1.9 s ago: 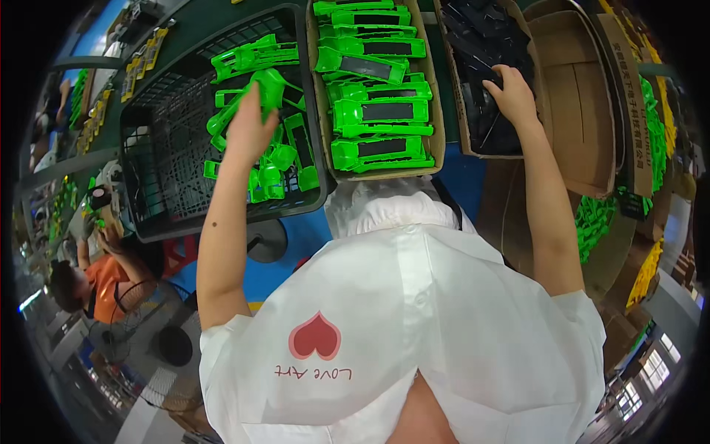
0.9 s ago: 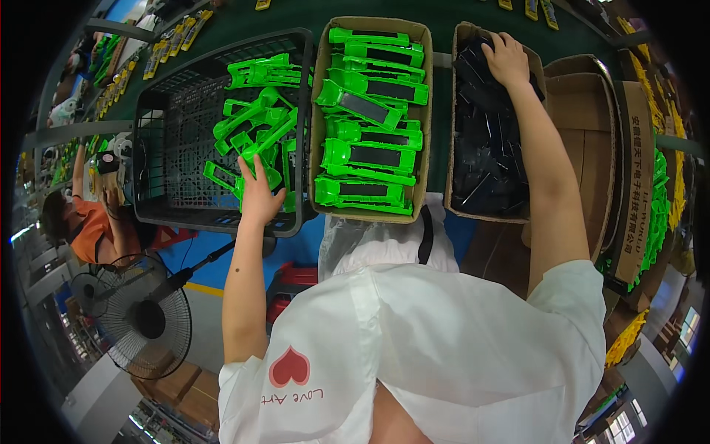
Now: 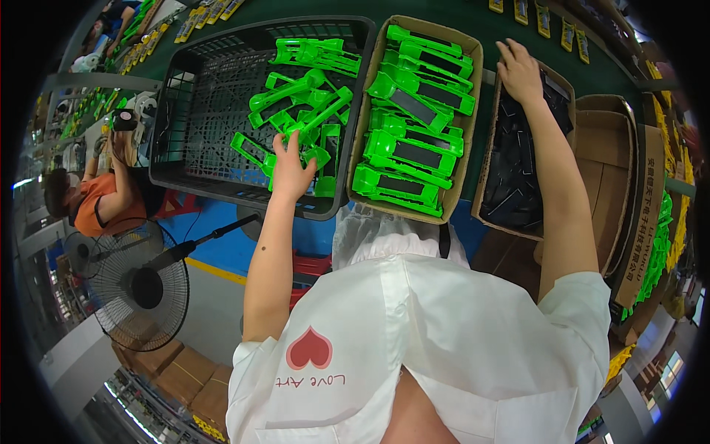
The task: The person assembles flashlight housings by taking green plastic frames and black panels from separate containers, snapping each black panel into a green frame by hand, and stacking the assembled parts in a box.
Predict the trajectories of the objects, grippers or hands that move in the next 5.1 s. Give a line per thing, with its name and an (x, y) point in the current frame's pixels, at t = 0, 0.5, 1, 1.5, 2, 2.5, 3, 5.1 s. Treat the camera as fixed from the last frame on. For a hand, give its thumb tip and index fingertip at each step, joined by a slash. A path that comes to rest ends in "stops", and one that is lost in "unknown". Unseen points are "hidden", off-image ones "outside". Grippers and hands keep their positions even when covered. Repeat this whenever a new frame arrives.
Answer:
black plastic crate: (261, 117) (261, 117) (261, 117) (252, 130) (249, 130) (256, 117) stops
green plastic frame: (318, 115) (327, 111) (299, 142) stops
green plastic frame: hidden hidden hidden hidden hidden (329, 66) (322, 64) (402, 129)
left hand: (312, 160)/(295, 131) (312, 150)/(298, 122) (272, 138)/(266, 128) (204, 183)/(190, 178) (298, 104)/(297, 88) (327, 75)/(331, 62) (312, 71)/(322, 49) (377, 141)/(382, 129)
right hand: (499, 62)/(501, 44) (549, 92)/(560, 85) (493, 138)/(493, 125) (350, 173)/(364, 138) (356, 171)/(372, 148) (477, 180)/(477, 172) (435, 138)/(430, 123) (479, 156)/(476, 168)

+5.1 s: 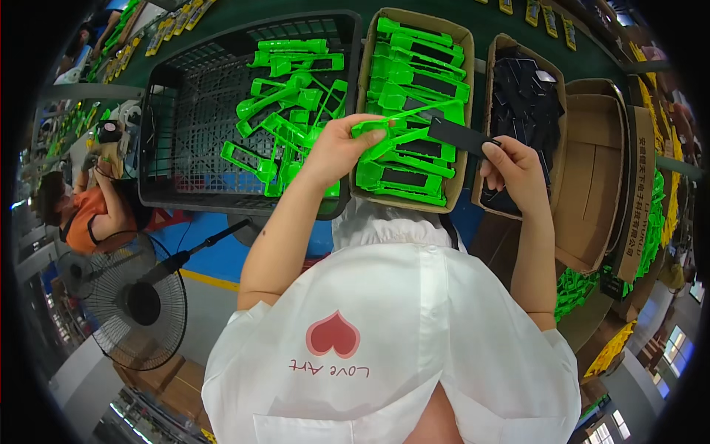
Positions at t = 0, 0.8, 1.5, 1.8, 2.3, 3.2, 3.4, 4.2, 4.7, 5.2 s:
green plastic frame: (402, 120) (411, 151) (425, 158) (437, 155) (447, 139) (418, 45) stops
black rectangular panel: (460, 137) (428, 149) (431, 158) (442, 156) (455, 142) (417, 47) stops
green plastic frame: hidden hidden hidden hidden hidden (289, 54) (284, 64) (424, 146) (430, 160) (433, 158)
black rectangular panel: hidden hidden hidden hidden hidden (532, 142) (508, 143) (450, 155) (445, 160) (443, 160)
left hand: (380, 132)/(384, 120) (394, 146)/(397, 140) (406, 159)/(397, 150) (433, 163)/(420, 150) (458, 137)/(442, 126) (286, 67)/(284, 52) (284, 83)/(279, 74) (402, 143)/(407, 137) (413, 155)/(418, 152) (425, 164)/(412, 157)
right hand: (484, 143)/(480, 155) (447, 149)/(463, 168) (451, 161)/(464, 158) (457, 172)/(466, 161) (459, 169)/(477, 147) (528, 158)/(525, 161) (505, 162)/(509, 152) (472, 156)/(476, 169) (459, 160)/(470, 175) (449, 162)/(470, 162)

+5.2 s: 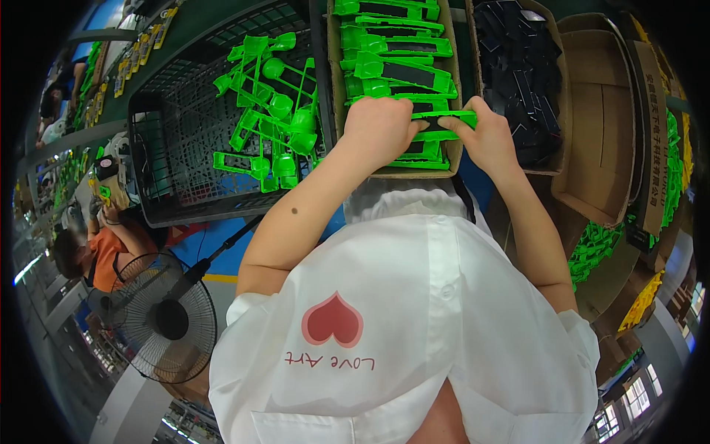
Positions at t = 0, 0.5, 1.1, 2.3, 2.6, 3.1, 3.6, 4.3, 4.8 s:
green plastic frame: (424, 122) (382, 20) (387, 12) stops
black rectangular panel: (433, 123) (414, 63) (393, 13) stops
green plastic frame: hidden hidden (251, 70) (320, 68) (396, 74) (408, 115) (412, 117) (436, 107) (425, 67)
black rectangular panel: hidden (517, 86) (522, 75) (464, 83) (433, 115) (435, 116) (429, 112) (439, 107) (438, 74)
left hand: (417, 131)/(401, 125) (399, 40)/(395, 14) (292, 61)/(279, 51) (310, 107)/(324, 94) (380, 97)/(387, 84) (391, 112)/(395, 104) (395, 114)/(400, 110) (416, 109)/(400, 107) (427, 78)/(419, 63)
right hand: (442, 124)/(467, 120) (499, 98)/(517, 96) (513, 86)/(526, 84) (476, 83)/(473, 76) (453, 106)/(453, 116) (462, 115)/(461, 119) (447, 110)/(471, 114) (456, 105)/(477, 110) (451, 111)/(468, 92)

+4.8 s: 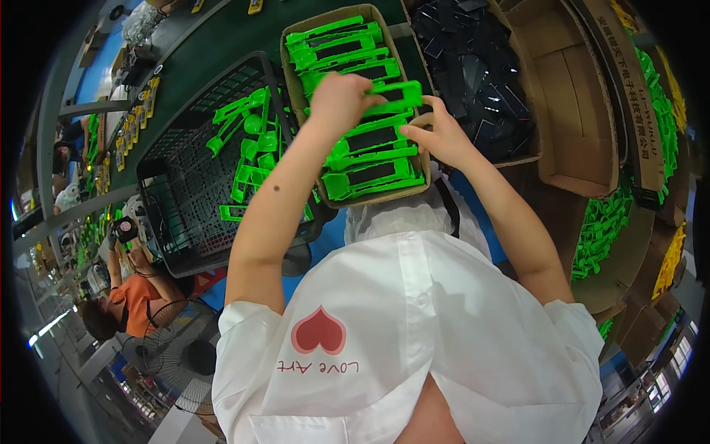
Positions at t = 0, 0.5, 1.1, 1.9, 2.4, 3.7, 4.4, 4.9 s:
green plastic frame: (366, 95) (344, 64) (334, 71) (334, 71) (334, 71) hidden hidden hidden
black rectangular panel: (385, 97) (356, 59) (348, 64) (348, 64) (348, 64) hidden hidden hidden
green plastic frame: hidden hidden (226, 120) (360, 146) (382, 139) (348, 70) (335, 77) (335, 77)
black rectangular panel: hidden (476, 61) (435, 88) (378, 140) (388, 134) (351, 73) (339, 77) (339, 77)
green plastic frame: hidden hidden hidden (229, 176) (229, 176) (229, 176) (236, 174) (182, 143)
black rectangular panel: hidden hidden hidden hidden hidden (506, 72) (452, 82) (400, 102)
left hand: (380, 101)/(370, 89) (352, 73)/(341, 56) (231, 142)/(229, 140) (345, 148)/(351, 140) (360, 145)/(363, 137) (329, 68)/(319, 53) (247, 153)/(233, 146) (200, 160)/(199, 155)
right hand: (409, 127)/(424, 103) (477, 74)/(484, 73) (453, 98)/(455, 98) (401, 134)/(412, 143) (411, 126)/(442, 113) (506, 81)/(510, 74) (459, 97)/(460, 99) (418, 111)/(423, 115)

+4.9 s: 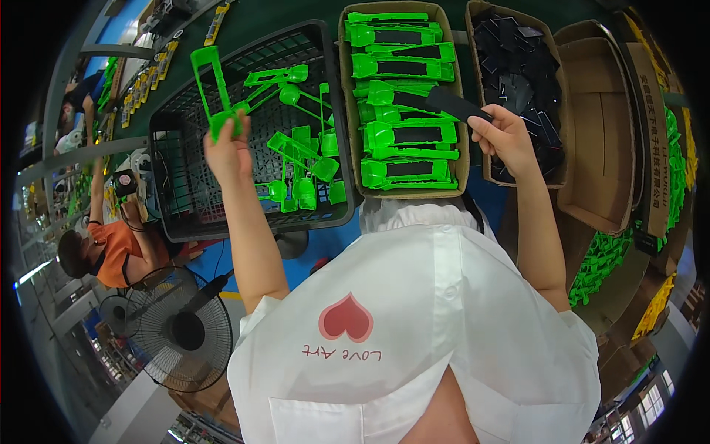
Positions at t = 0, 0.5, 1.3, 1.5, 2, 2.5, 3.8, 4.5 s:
green plastic frame: (216, 94) (430, 70) (407, 145) (409, 147) (424, 146) (424, 141) (399, 91) (399, 91)
black rectangular panel: (458, 107) (447, 123) (430, 143) (431, 143) (430, 142) (429, 143) (405, 89) (405, 89)
black rectangular panel: hidden hidden hidden hidden hidden hidden (486, 92) (442, 115)
left hand: (230, 118)/(229, 112) (420, 111)/(421, 93) (390, 138)/(394, 131) (394, 141)/(396, 135) (398, 145)/(399, 137) (426, 150)/(415, 143) (456, 117)/(447, 97) (444, 120)/(442, 88)
right hand: (472, 119)/(475, 124) (451, 134)/(449, 141) (455, 138)/(465, 153) (452, 140)/(465, 155) (449, 137)/(470, 132) (434, 148)/(457, 122) (506, 109)/(498, 114) (474, 122)/(468, 132)

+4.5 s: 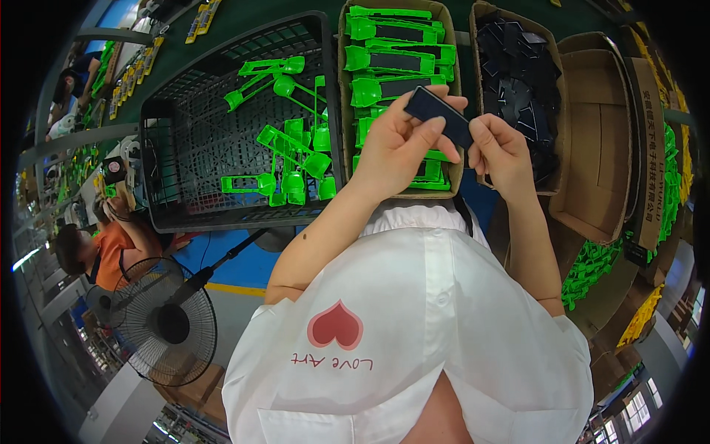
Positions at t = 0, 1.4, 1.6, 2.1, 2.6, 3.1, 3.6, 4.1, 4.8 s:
black rectangular panel: (439, 117) (456, 124) (434, 127) (413, 133) (454, 162) (422, 163) (417, 138) (404, 95) (414, 137)
green plastic frame: (248, 90) (248, 90) (248, 90) (248, 90) (249, 90) (260, 92) (230, 82) (364, 95) (390, 109)
left hand: (441, 122)/(442, 90) (417, 138)/(416, 134) (406, 127)/(407, 124) (383, 115)/(386, 100) (258, 73)/(251, 60) (251, 103)/(242, 97) (230, 107)/(230, 97) (356, 119)/(363, 91) (387, 131)/(385, 124)
right hand: (472, 125)/(465, 135) (453, 125)/(451, 129) (465, 122)/(465, 127) (436, 143)/(441, 146) (466, 175)/(473, 188) (436, 176)/(444, 188) (436, 154)/(438, 160) (437, 100)/(442, 111) (425, 144)/(434, 150)

